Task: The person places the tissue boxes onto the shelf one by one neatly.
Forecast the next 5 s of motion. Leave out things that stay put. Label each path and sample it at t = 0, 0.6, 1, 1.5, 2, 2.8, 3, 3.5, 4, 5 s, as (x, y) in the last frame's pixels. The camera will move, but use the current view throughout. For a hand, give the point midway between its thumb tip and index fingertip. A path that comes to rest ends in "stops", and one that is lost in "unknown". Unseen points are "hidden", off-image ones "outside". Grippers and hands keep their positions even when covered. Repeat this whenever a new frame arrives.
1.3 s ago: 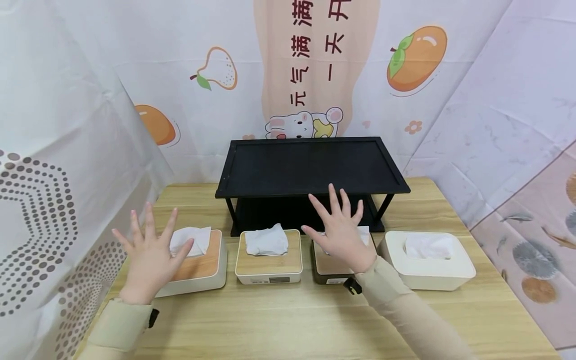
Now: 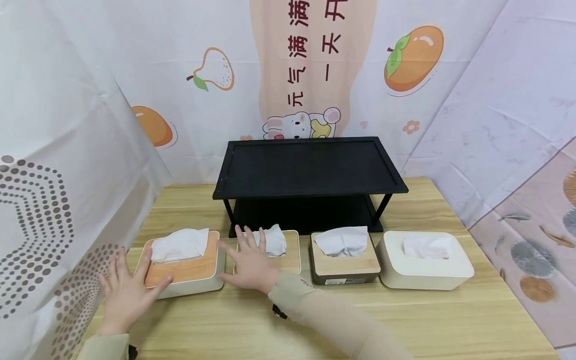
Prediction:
large white tissue box with orange wood lid: (181, 263) (180, 263) (179, 264) (179, 263) (175, 248) (204, 220) (215, 215) (242, 201) (258, 188) (260, 169)
left hand: (152, 262) (155, 267) (157, 271) (157, 273) (153, 266) (178, 240) (188, 233) (215, 217) (231, 200) (234, 170)
right hand: (212, 260) (193, 271) (194, 272) (193, 270) (195, 258) (226, 235) (237, 229) (262, 218) (276, 204) (277, 172)

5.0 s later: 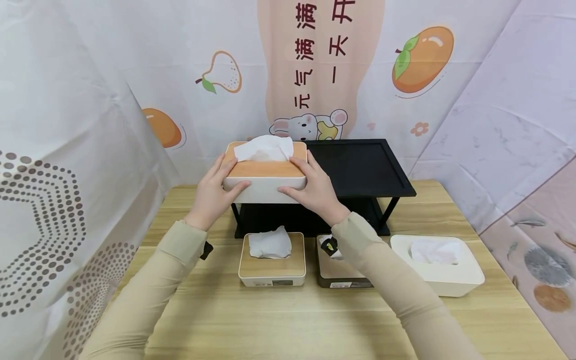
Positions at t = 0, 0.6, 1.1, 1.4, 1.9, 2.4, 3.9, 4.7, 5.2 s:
large white tissue box with orange wood lid: (265, 171) (266, 161) (267, 157) stops
left hand: (240, 172) (244, 160) (244, 154) (244, 152) (243, 150) (241, 159) (245, 226) (251, 254) (258, 265)
right hand: (282, 174) (283, 162) (281, 155) (281, 153) (282, 152) (290, 160) (284, 235) (277, 262) (275, 271)

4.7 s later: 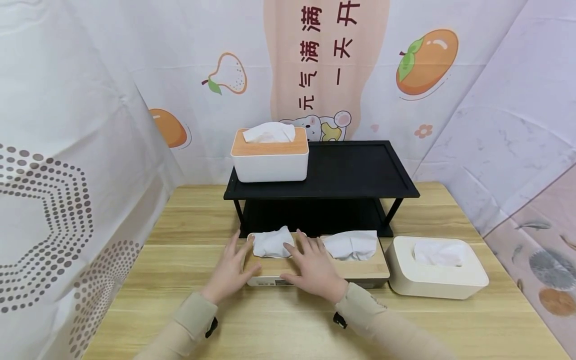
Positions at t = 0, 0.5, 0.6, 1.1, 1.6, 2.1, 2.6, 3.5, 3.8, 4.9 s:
small white tissue box with bamboo lid: (275, 259) (275, 258) (275, 258) (276, 257) (275, 258) (274, 258) (272, 250) (278, 230) (284, 225) (339, 199)
left hand: (254, 253) (261, 264) (261, 265) (261, 264) (261, 264) (261, 265) (256, 261) (260, 245) (267, 240) (322, 211)
right hand: (281, 261) (278, 270) (278, 270) (280, 268) (282, 269) (282, 269) (278, 263) (287, 244) (295, 239) (350, 215)

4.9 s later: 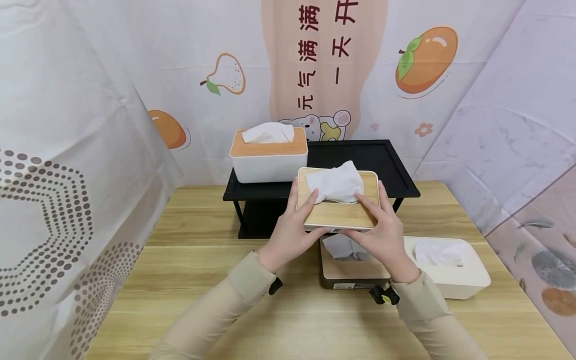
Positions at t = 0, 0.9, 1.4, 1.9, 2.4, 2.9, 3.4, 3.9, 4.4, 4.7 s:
small white tissue box with bamboo lid: (338, 199) (352, 194) (354, 183) (354, 173) (354, 165) (353, 159) stops
left hand: (321, 211) (335, 203) (335, 189) (331, 178) (332, 169) (333, 164) (334, 161) (334, 165) (334, 178) (334, 189)
right hand: (350, 216) (365, 209) (372, 193) (375, 181) (373, 173) (371, 168) (372, 165) (375, 166) (373, 186) (369, 201)

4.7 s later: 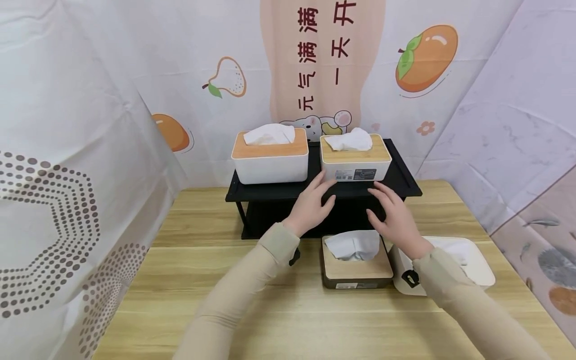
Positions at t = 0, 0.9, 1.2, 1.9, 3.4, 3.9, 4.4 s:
dark brown tissue box with wood lid: (356, 260) (356, 260) (356, 260) (354, 260) (347, 259) (331, 254) (308, 254)
left hand: (335, 189) (335, 229) (334, 243) (336, 264) (329, 265) (311, 262) (287, 262)
right hand: (369, 200) (369, 238) (370, 249) (361, 260) (358, 268) (342, 263) (322, 264)

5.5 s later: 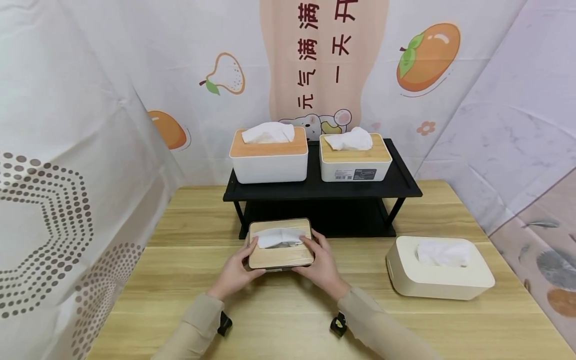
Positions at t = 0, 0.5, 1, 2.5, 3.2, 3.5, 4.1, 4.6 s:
dark brown tissue box with wood lid: (280, 245) (277, 244) (275, 239) (274, 236) (273, 224) (274, 216) (273, 211) (273, 211)
left hand: (259, 255) (256, 252) (255, 247) (263, 277) (264, 256) (265, 244) (265, 232) unknown
right hand: (295, 255) (290, 251) (288, 246) (294, 276) (286, 260) (286, 250) (285, 240) (286, 239)

